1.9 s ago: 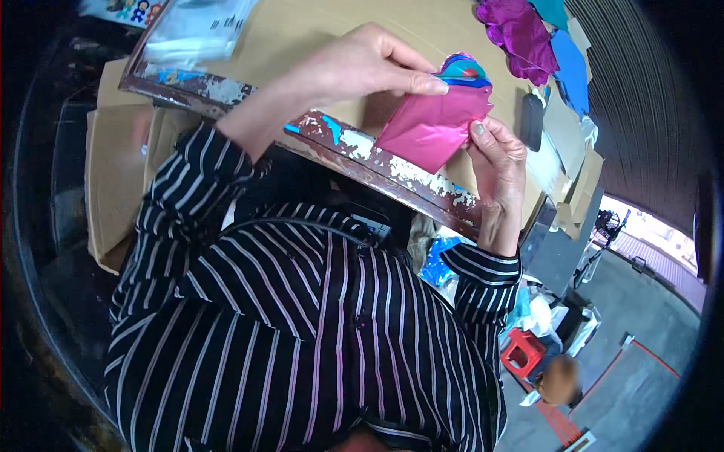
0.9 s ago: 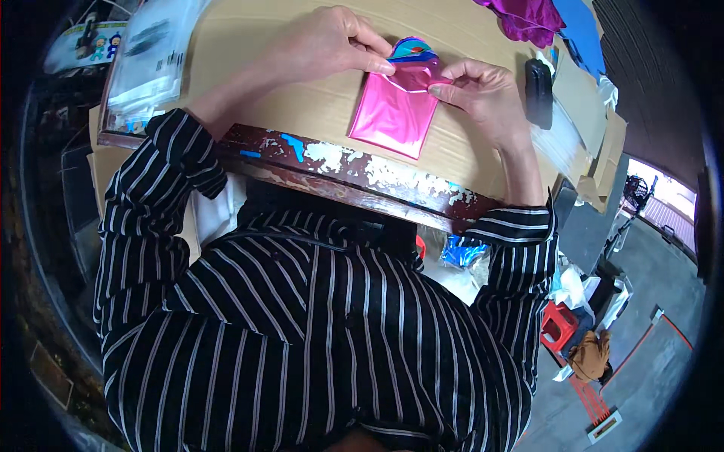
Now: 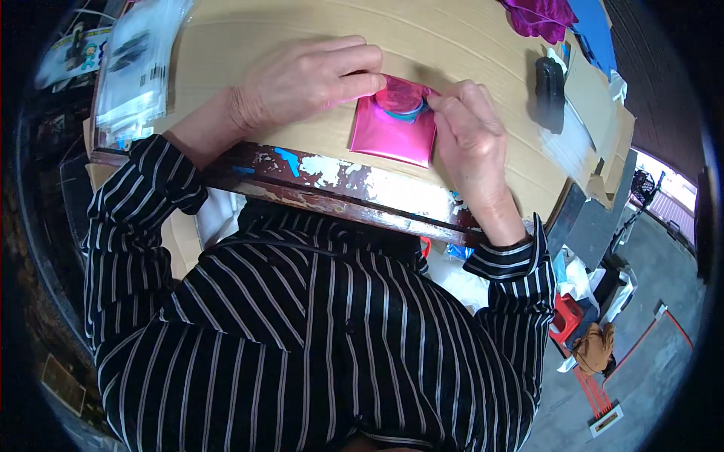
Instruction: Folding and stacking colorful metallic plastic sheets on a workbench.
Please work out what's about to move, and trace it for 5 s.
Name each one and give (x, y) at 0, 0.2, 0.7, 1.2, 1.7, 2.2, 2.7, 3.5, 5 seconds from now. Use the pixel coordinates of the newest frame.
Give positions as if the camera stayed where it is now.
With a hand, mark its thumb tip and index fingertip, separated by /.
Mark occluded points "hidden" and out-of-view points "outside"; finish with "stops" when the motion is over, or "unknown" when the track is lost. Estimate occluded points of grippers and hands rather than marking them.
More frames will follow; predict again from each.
folded pink metallic foil sheet bundle: (394, 122) (395, 118) (392, 106) (392, 100) (446, 97) (418, 122) (423, 99) (419, 82) (411, 109)
left hand: (352, 93)/(374, 80) (352, 95)/(376, 79) (352, 81)/(366, 61) (378, 77)/(359, 54) (410, 120)/(417, 106) (431, 97)/(437, 61) (460, 50)/(440, 53) (426, 34)/(439, 50) (419, 69)/(434, 66)
right hand: (442, 110)/(434, 103) (440, 127)/(432, 99) (442, 139)/(427, 96) (437, 137)/(432, 91) (440, 135)/(433, 105) (462, 130)/(447, 151) (461, 102)/(451, 110) (466, 86)/(475, 85) (460, 107)/(449, 92)

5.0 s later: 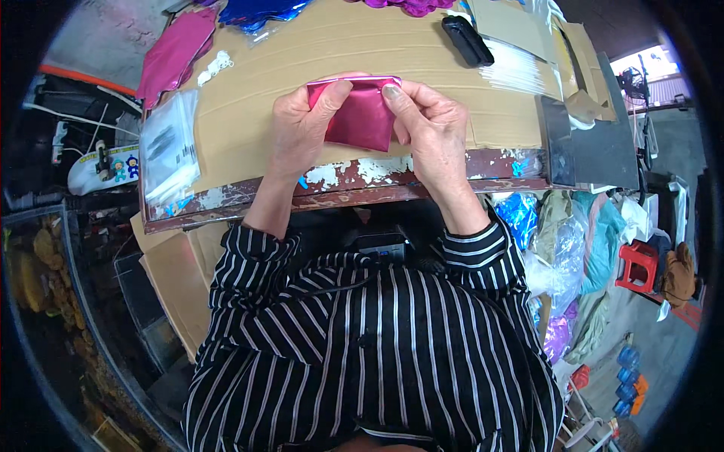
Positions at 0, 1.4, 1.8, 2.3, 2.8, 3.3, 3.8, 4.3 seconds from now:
folded pink metallic foil sheet bundle: (358, 113) (331, 100) (345, 103) (351, 108) (371, 104) (389, 79) (398, 112) (470, 132)
left hand: (344, 83)/(359, 78) (302, 68)/(328, 70) (321, 69)/(343, 73) (336, 72)/(352, 78) (387, 67)/(383, 75) (381, 120)/(377, 117) (399, 73)/(407, 68) (488, 26)/(485, 13)
right hand: (386, 91)/(377, 87) (362, 93)/(358, 87) (368, 81)/(368, 84) (386, 76)/(384, 75) (393, 82)/(399, 86) (427, 76)/(424, 73) (429, 117)/(431, 112) (501, 144)/(502, 138)

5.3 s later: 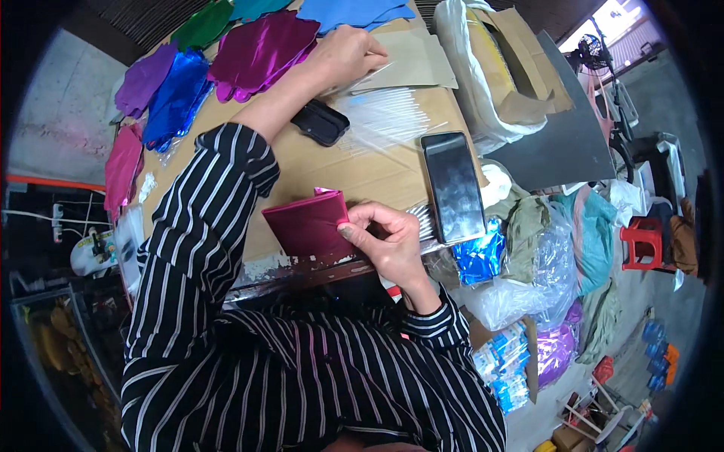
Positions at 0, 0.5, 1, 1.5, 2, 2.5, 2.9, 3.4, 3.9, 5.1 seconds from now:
folded pink metallic foil sheet bundle: (309, 225) (322, 186) (323, 193) (341, 187) (224, 187) (242, 153) (234, 203) (245, 205) (253, 203) (240, 212)
cardboard backing card with blue flap: (407, 59) (407, 59) (398, 65) (331, 26) (213, 223) (164, 252) (243, 214) (242, 205) stops
thin clear plastic straw: (364, 79) (385, 124) hidden hidden hidden hidden hidden hidden hidden hidden
left hand: (387, 66)/(387, 55) (387, 108)/(395, 101) (378, 67)/(368, 37) (275, 2)/(284, 1) (184, 204)/(187, 192) (128, 255)/(132, 248) (216, 188)/(218, 180) (240, 214)/(226, 178) (256, 220)/(236, 181) (244, 212)/(234, 177)
right hand: (339, 229)/(341, 221) (349, 197)/(351, 193) (353, 202)/(356, 199) (369, 198)/(371, 192) (247, 193)/(244, 186) (263, 163)/(257, 152) (246, 193)/(250, 193) (257, 195)/(264, 196) (258, 199)/(269, 194) (265, 229)/(245, 225)

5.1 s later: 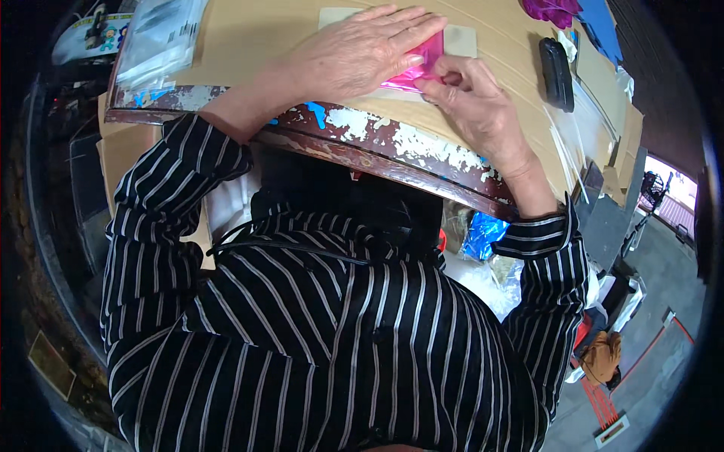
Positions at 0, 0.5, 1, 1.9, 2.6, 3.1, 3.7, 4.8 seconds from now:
folded pink metallic foil sheet bundle: (414, 61) (422, 62) (417, 63) (411, 65) (398, 57) (406, 57) (397, 54) (394, 53)
cardboard backing card with blue flap: (396, 51) (396, 51) (396, 51) (400, 58) (380, 59) (388, 56) (376, 54) (375, 52)
small white ribbon bundle: hidden hidden hidden hidden hidden hidden outside (352, 49)
left hand: (416, 65)/(444, 26) (421, 86)/(453, 31) (411, 80)/(444, 34) (420, 88)/(446, 17) (356, 50)/outside (396, 73)/(417, 19) outside (333, 56)/(346, 52)
right hand: (430, 104)/(416, 82) (451, 114)/(430, 89) (491, 75)/(481, 60) (444, 74)/(441, 51) (441, 89)/(441, 58) (445, 87)/(446, 58) (441, 84)/(442, 56) (440, 81)/(438, 57)

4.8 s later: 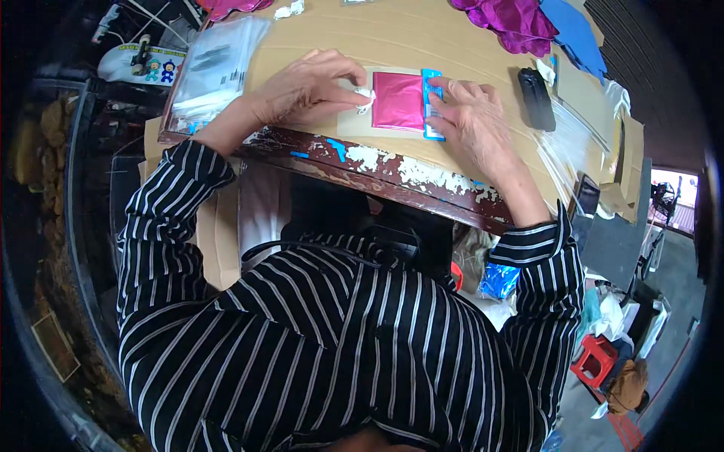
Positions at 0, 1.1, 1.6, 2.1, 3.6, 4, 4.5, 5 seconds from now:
folded pink metallic foil sheet bundle: (398, 101) (412, 107) (430, 108) (446, 96) (491, 139) (461, 120) (459, 126) (455, 123)
cardboard backing card with blue flap: (385, 102) (391, 104) (409, 99) (425, 91) (471, 131) (444, 121) stops
clear plastic bag: (217, 66) (217, 66) (217, 66) (217, 66) (354, 82) (348, 83) (350, 87) (349, 90)
left hand: (350, 105)/(360, 102) (423, 125)/(429, 72) (434, 126)/(433, 70) (232, 50)/(211, 39) (347, 105)/(325, 93) (387, 102)/(365, 84) (378, 98)/(366, 91) (389, 104)/(366, 91)
right hand: (436, 121)/(434, 101) (435, 121)/(436, 101) (447, 108)/(449, 100) (475, 115)/(472, 108) (514, 157)/(515, 149) (493, 136)/(491, 133) (490, 131)/(488, 127) (486, 127)/(485, 123)

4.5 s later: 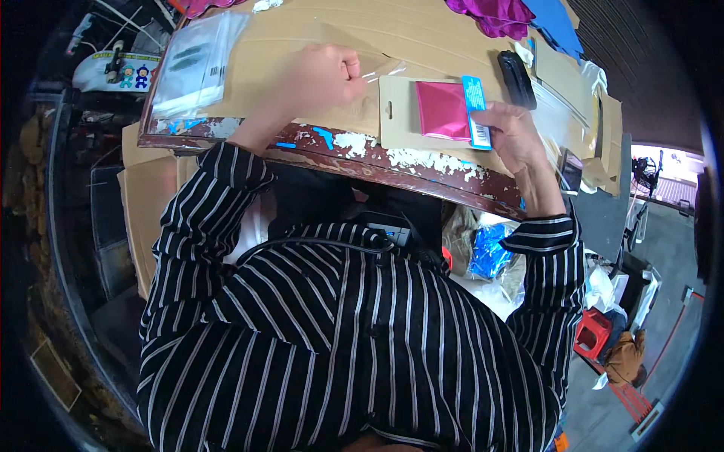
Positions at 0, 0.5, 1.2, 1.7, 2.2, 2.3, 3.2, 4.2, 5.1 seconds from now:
folded pink metallic foil sheet bundle: (442, 111) (439, 108) (436, 109) (440, 99) (436, 92) (436, 92) (429, 89) (408, 97) (437, 63)
cardboard backing card with blue flap: (428, 113) (426, 112) (424, 114) (428, 103) (424, 98) (425, 98) (417, 96) (396, 94) (416, 48)
clear plastic bag: (334, 77) (332, 80) (333, 82) (331, 80) (329, 75) (327, 75) (333, 82) (349, 86) (377, 37)
left hand: (361, 87)/(348, 81) (373, 92)/(349, 81) (363, 82)/(355, 82) (364, 91)/(360, 91) (366, 92)/(340, 85) (365, 90)/(341, 85) (353, 91)/(357, 75) (372, 98)/(364, 86) (417, 133)/(404, 105)
right hand: (474, 113)/(471, 110) (469, 110)/(468, 106) (469, 112)/(468, 107) (471, 100)/(470, 99) (468, 96)/(464, 96) (468, 93)/(464, 93) (461, 91)/(456, 90) (436, 103)/(438, 103) (456, 93)/(452, 86)

